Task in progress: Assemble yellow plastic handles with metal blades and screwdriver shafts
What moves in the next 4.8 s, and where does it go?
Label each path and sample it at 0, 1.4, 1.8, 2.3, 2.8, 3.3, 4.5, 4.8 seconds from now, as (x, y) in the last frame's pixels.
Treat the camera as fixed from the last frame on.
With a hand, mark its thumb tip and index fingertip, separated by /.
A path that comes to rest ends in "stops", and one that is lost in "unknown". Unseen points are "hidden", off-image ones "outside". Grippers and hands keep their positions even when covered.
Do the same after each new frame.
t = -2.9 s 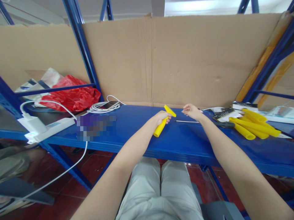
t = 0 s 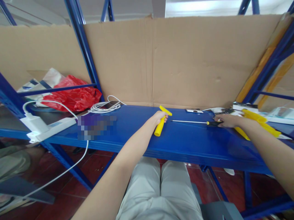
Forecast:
long screwdriver with black and yellow grip: (201, 123) (200, 105) (201, 106) (200, 106) (199, 107) (197, 108) stops
right hand: (218, 123)/(216, 120) (215, 97)/(219, 100) (222, 99)/(225, 101) unknown

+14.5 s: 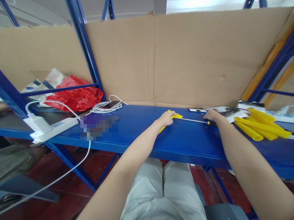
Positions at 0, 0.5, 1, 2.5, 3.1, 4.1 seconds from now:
left hand: (170, 120)/(176, 115) (170, 120)/(176, 115) (171, 117)/(177, 112) (170, 119)/(178, 110) (169, 117)/(174, 106) (168, 119)/(170, 107)
right hand: (203, 117)/(203, 117) (200, 119)/(206, 117) (179, 107)/(182, 111) (179, 110)/(180, 113) (194, 110)/(191, 109) (201, 116)/(199, 115)

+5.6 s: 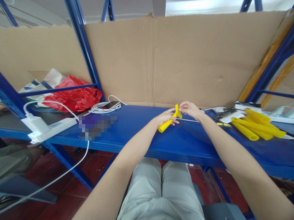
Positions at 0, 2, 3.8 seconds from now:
left hand: (176, 119)/(178, 108) (170, 117)/(167, 107) (171, 118)/(170, 109)
right hand: (176, 110)/(180, 107) (220, 127)/(217, 124) unknown

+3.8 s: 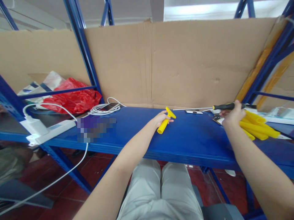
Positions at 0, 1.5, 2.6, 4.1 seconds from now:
long screwdriver with black and yellow grip: hidden (207, 110) (201, 107) (198, 107)

